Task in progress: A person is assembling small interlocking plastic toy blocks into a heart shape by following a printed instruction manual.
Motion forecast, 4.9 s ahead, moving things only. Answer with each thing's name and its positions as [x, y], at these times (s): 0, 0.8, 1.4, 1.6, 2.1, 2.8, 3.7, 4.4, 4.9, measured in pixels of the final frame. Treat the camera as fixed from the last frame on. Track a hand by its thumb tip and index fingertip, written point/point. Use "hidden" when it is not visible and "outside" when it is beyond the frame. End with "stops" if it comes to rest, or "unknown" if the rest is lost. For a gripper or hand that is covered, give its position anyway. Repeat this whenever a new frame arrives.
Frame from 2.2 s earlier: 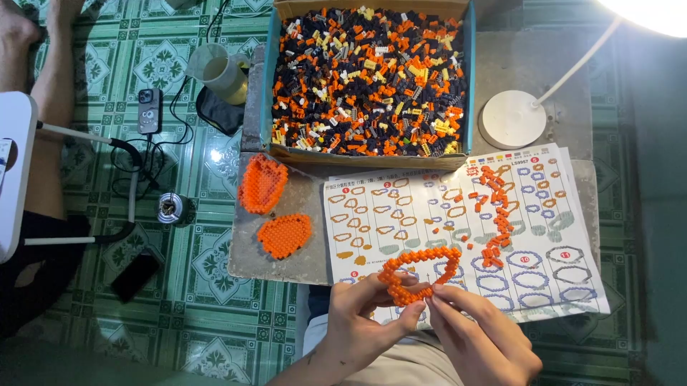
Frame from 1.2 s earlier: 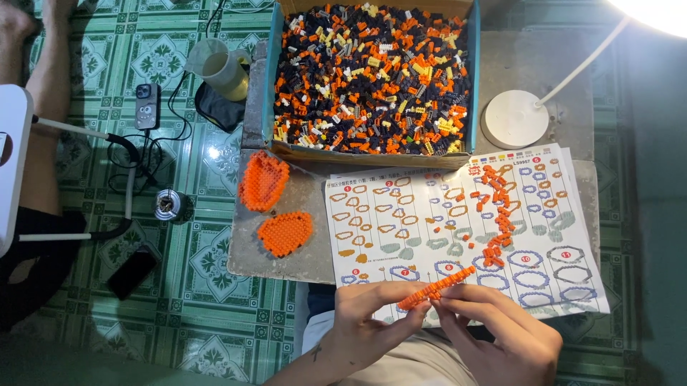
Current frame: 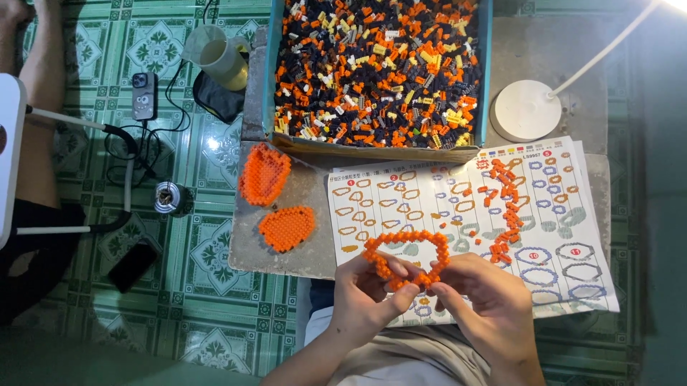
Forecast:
orange block ring: [407, 261] [393, 262] [384, 257] [379, 265] [373, 276] [370, 277] [374, 278] [374, 278] [367, 282]
left hand: [408, 294]/[399, 279] [406, 287]/[402, 276] [387, 285]/[383, 260] [365, 268]/[369, 230] [385, 280]/[386, 265] [378, 274]/[381, 260] [372, 271]/[377, 257] [377, 270]/[379, 261] [373, 278]/[377, 268]
right hand: [434, 292]/[437, 278] [417, 287]/[416, 271] [416, 273]/[414, 257] [414, 277]/[412, 264] [400, 292]/[399, 276] [394, 284]/[390, 265] [394, 281]/[391, 270] [392, 279]/[391, 269] [408, 270]/[403, 250]

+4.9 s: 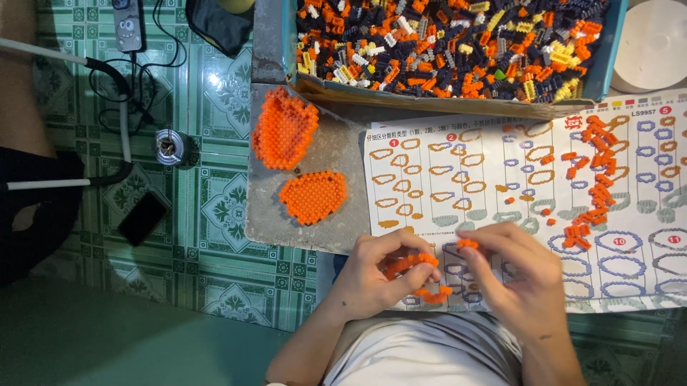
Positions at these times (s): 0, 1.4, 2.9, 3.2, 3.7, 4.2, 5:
orange block ring: [416, 276] [393, 264] [403, 261] [403, 256] [408, 247] [416, 252] [415, 254]
small orange block segment: [467, 244] [424, 281] hidden hidden [440, 272] stops
left hand: [424, 271]/[430, 259] [404, 264]/[416, 224] [404, 292]/[397, 284] [402, 286]/[397, 275] [410, 283]/[403, 265] [416, 287]/[411, 270] [417, 289]/[409, 274]
right hand: [464, 259]/[460, 234] [428, 299]/[426, 282] [439, 272]/[435, 247] [459, 260]/[458, 244] [445, 284]/[443, 265] [440, 278]/[438, 260] [439, 285]/[442, 265]

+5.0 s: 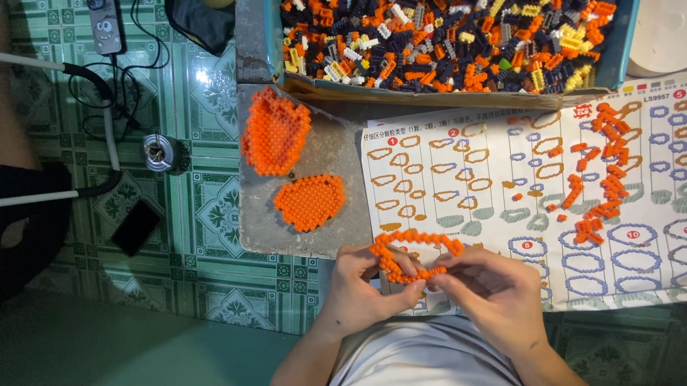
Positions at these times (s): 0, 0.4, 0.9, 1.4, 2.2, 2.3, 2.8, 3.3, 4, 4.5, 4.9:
orange block ring: [414, 255] [410, 266] [393, 261] [403, 251] [403, 252] [401, 252] [401, 256] [410, 267] [406, 271] stops
left hand: [418, 292]/[410, 278] [412, 292]/[412, 276] [405, 291]/[415, 268] [414, 281]/[426, 257] [422, 283]/[433, 258] [423, 282]/[432, 259] [421, 281]/[429, 257] [429, 285]/[436, 267] [429, 282]/[435, 272] [433, 279]/[433, 272] [433, 281]/[434, 266]
right hand: [441, 286]/[443, 265] [434, 295]/[437, 267] [487, 252]/[491, 236] [509, 239]/[505, 218] [455, 274]/[453, 265] [453, 273]/[451, 264] [450, 273]/[448, 260] [448, 280]/[450, 270] [449, 288]/[451, 275] stops

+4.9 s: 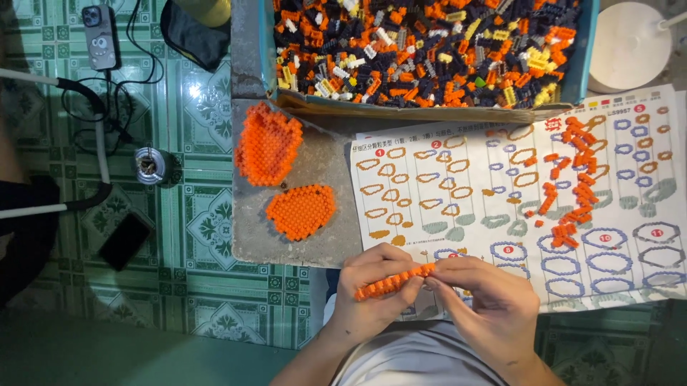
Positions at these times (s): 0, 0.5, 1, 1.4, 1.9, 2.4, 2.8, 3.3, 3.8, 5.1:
orange block ring: [394, 282] [399, 287] [398, 249] [397, 237] [406, 264] [392, 248] [390, 260] stops
left hand: [419, 287]/[420, 273] [422, 299]/[429, 275] [422, 269]/[395, 213] [414, 253]/[380, 207] [420, 285]/[396, 255] [400, 266]/[382, 244] [400, 283]/[376, 258] [401, 286]/[389, 259] [400, 288]/[386, 264] [400, 287]/[391, 268]
right hand: [433, 292]/[434, 280] [441, 293]/[440, 280] [549, 209]/[575, 197] [542, 206]/[559, 199] [581, 158]/[590, 149] [573, 166]/[586, 159] [514, 257]/[504, 236] [447, 275]/[446, 260] [441, 269]/[436, 256] [439, 271]/[437, 258]

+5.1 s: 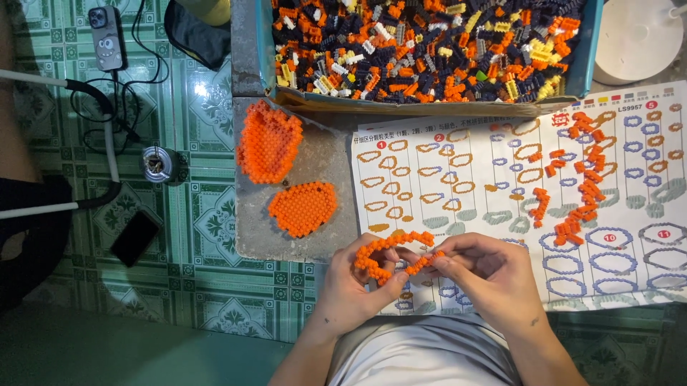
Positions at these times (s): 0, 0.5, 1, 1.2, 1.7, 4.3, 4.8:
orange block ring: [393, 256] [393, 263] [390, 261] [389, 260] [386, 255] [402, 249] [425, 266]
left hand: [402, 282]/[393, 263] [416, 283]/[408, 269] [412, 278]/[405, 262] [410, 278]/[403, 262] [409, 277]/[400, 259] [423, 270]/[413, 253] [438, 292]/[432, 263]
right hand: [442, 266]/[440, 254] [439, 273]/[437, 257] [433, 274]/[434, 254] [433, 275]/[433, 253] [427, 274]/[429, 248] outside [462, 270]/[456, 255]

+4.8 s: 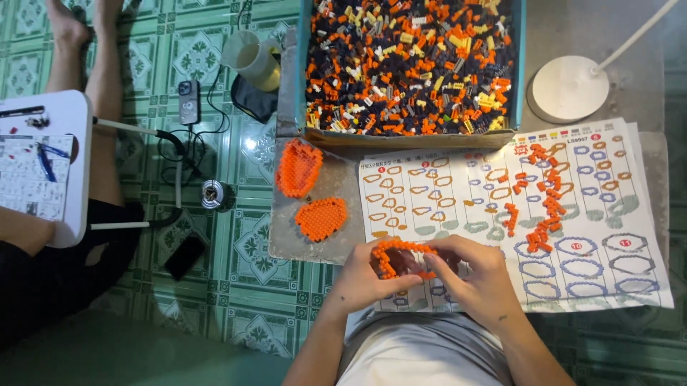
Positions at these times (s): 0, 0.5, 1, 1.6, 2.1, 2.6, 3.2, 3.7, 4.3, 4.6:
left hand: [414, 284]/[410, 260] [405, 271]/[406, 256] [381, 261]/[386, 241] [372, 269]/[375, 242] [371, 273]/[372, 244] stops
right hand: [430, 262]/[425, 250] [429, 264]/[425, 254] [420, 259]/[417, 241] [421, 257]/[416, 235] [426, 256]/[420, 234] [425, 256]/[419, 235] [428, 264]/[424, 241] stops

